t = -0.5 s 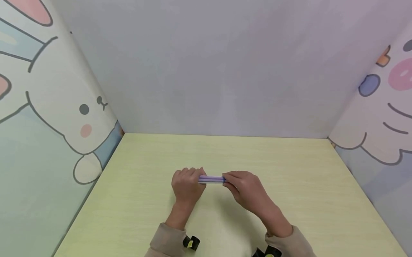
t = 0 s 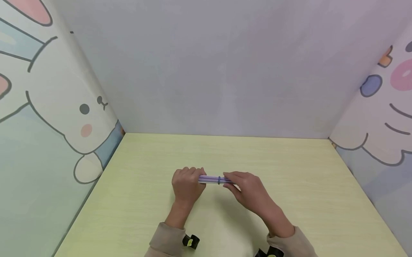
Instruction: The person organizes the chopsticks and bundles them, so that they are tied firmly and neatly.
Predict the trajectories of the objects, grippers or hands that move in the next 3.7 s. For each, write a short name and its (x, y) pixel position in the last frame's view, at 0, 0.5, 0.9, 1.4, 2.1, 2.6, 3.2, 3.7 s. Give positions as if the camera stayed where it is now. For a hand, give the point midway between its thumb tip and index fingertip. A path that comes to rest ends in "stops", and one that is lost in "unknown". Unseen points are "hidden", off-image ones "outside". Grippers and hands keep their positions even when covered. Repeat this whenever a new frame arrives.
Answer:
bundle of purple chopsticks: (216, 180) (224, 184) (220, 182) (223, 183) (217, 181) (219, 177) (222, 176) (220, 173)
blue rubber band: (219, 181) (219, 183) (216, 182) (218, 183) (211, 180) (214, 177) (217, 176) (215, 173)
right hand: (223, 184) (216, 186) (220, 186) (218, 186) (227, 183) (237, 184) (248, 179) (250, 178)

